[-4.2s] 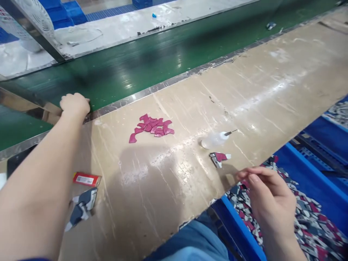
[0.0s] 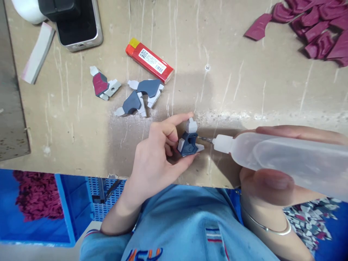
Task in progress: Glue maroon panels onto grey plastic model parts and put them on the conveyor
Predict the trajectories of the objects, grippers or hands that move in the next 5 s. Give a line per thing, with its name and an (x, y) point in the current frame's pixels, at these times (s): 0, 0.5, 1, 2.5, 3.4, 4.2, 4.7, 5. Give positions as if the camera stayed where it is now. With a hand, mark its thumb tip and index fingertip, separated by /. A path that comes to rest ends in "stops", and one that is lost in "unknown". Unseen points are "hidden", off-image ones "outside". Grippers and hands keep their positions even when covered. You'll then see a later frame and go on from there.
grey plastic model part: (189, 143) (188, 143) (195, 142) (189, 137) (201, 151) (219, 149) (229, 152) (233, 155)
maroon panel: (258, 28) (258, 28) (258, 28) (190, 141) (196, 153) (207, 160) (211, 162) (212, 163)
left hand: (193, 151)/(175, 145) (189, 150)/(172, 146) (190, 147)/(178, 139) (189, 147)/(184, 144) (216, 161)/(185, 137) (211, 161)/(197, 132) (221, 164)/(191, 138) (227, 165)/(171, 149)

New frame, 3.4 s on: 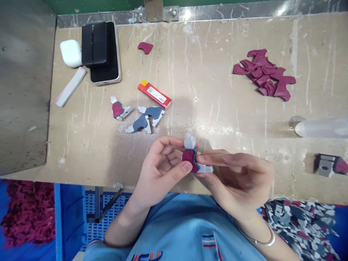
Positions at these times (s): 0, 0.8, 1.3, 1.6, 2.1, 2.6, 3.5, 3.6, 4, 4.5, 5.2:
translucent glue bottle: (324, 128) (324, 128) (324, 128) (324, 128) (324, 128) (324, 128) (324, 128) (324, 128) (324, 128) (324, 128) (341, 124)
grey plastic model part: (191, 157) (202, 156) (206, 158) (209, 158) (217, 170) (221, 179) (237, 179) (273, 182) (328, 164) (336, 174) (336, 174)
grey plastic model part: hidden hidden hidden hidden hidden hidden hidden hidden hidden outside (286, 152)
maroon panel: (189, 159) (198, 165) (199, 166) (199, 166) (211, 169) (219, 170) (307, 168) (320, 167) (343, 167) outside outside
left hand: (200, 163)/(182, 149) (202, 168)/(189, 145) (208, 169)/(185, 149) (210, 168)/(172, 157) (230, 216)/(203, 156) (204, 177)/(211, 173) (224, 175)/(232, 175) (218, 175)/(235, 162) (207, 51)/(199, 35) outside (188, 156)/(184, 166)
right hand: (198, 167)/(218, 160) (194, 161)/(222, 138) (208, 161)/(239, 153) (207, 161)/(236, 162) (214, 179)/(218, 168) (211, 188)/(220, 172) (249, 193)/(245, 176) (282, 189)/(284, 176) (315, 171)/(326, 168) outside outside/(343, 119)

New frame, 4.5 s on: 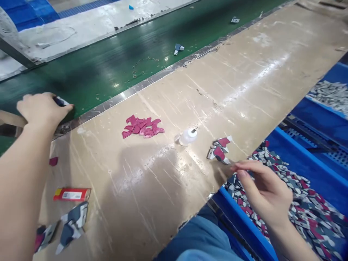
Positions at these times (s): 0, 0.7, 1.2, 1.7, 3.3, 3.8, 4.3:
translucent glue bottle: (188, 136) (189, 137) (152, 202) (150, 207) hidden hidden (156, 212)
grey plastic model part: (61, 102) (97, 249) outside (91, 252) (97, 247) (97, 248) (80, 260)
left hand: (82, 95)/(69, 99) (124, 231)/(116, 254) (131, 232)/(102, 215) (132, 228)/(113, 200) (133, 230)/(114, 199) (133, 229)/(115, 198) (132, 229)/(110, 201)
right hand: (233, 170)/(231, 168) (189, 139)/(182, 140) (137, 223)/(135, 201) (134, 231)/(136, 204) unknown

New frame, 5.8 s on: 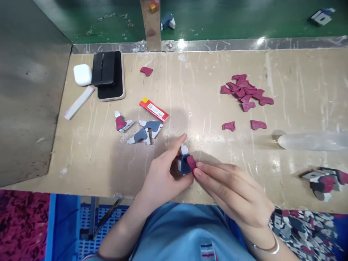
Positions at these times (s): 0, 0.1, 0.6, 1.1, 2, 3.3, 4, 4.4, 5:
grey plastic model part: (184, 162) (184, 162) (182, 162) (183, 163) (182, 164) (201, 173) (207, 187) (211, 187) (280, 177)
maroon panel: (191, 162) (188, 161) (182, 166) (180, 164) (179, 164) (194, 179) (204, 180) (205, 177) (258, 173)
left hand: (190, 170)/(185, 135) (191, 170)/(186, 135) (191, 176)/(188, 137) (190, 171)/(184, 135) (190, 169)/(185, 135) (200, 177)/(171, 170) (196, 187)/(197, 186) (201, 187)/(204, 185) (265, 166)/(273, 178)
right hand: (201, 177)/(193, 169) (199, 176)/(188, 167) (193, 173)/(182, 174) (189, 173)/(201, 163) (188, 173)/(203, 178) (203, 177)/(223, 173) (211, 199)/(207, 179) (215, 197)/(209, 184) (267, 180)/(285, 170)

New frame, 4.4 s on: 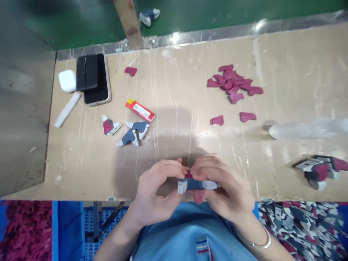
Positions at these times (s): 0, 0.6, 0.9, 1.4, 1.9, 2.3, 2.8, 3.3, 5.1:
grey plastic model part: (196, 185) (259, 171) (264, 171) (270, 166) (309, 168) (303, 168) stops
grey plastic model part: hidden outside outside outside outside outside hidden (166, 165) (176, 160)
maroon panel: (189, 176) (239, 168) (271, 163) (279, 156) (313, 161) hidden hidden hidden hidden
left hand: (188, 185)/(187, 183) (243, 161)/(251, 173) (246, 162)/(240, 178) (248, 163)/(267, 167) (288, 23)/outside (277, 5)/outside (225, 10)/outside (175, 171)/(164, 138) (184, 172)/(181, 139)
right hand: (195, 196)/(191, 183) (246, 175)/(262, 164) (250, 169)/(313, 164) (288, 172)/(304, 171) (316, 174)/(325, 171) outside outside/(337, 154) (337, 116)/(294, 122) unknown

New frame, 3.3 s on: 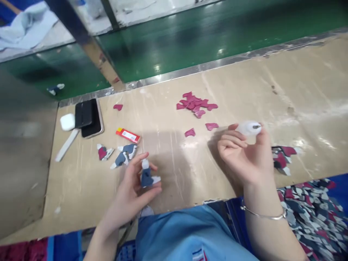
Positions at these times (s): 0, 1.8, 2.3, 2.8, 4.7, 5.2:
grey plastic model part: (147, 176) (162, 173) (163, 174) (163, 174) (164, 165) (176, 174)
maroon panel: (212, 126) (212, 126) (212, 126) (212, 126) (160, 169) (171, 179)
left hand: (160, 181)/(149, 155) (171, 182)/(164, 153) stops

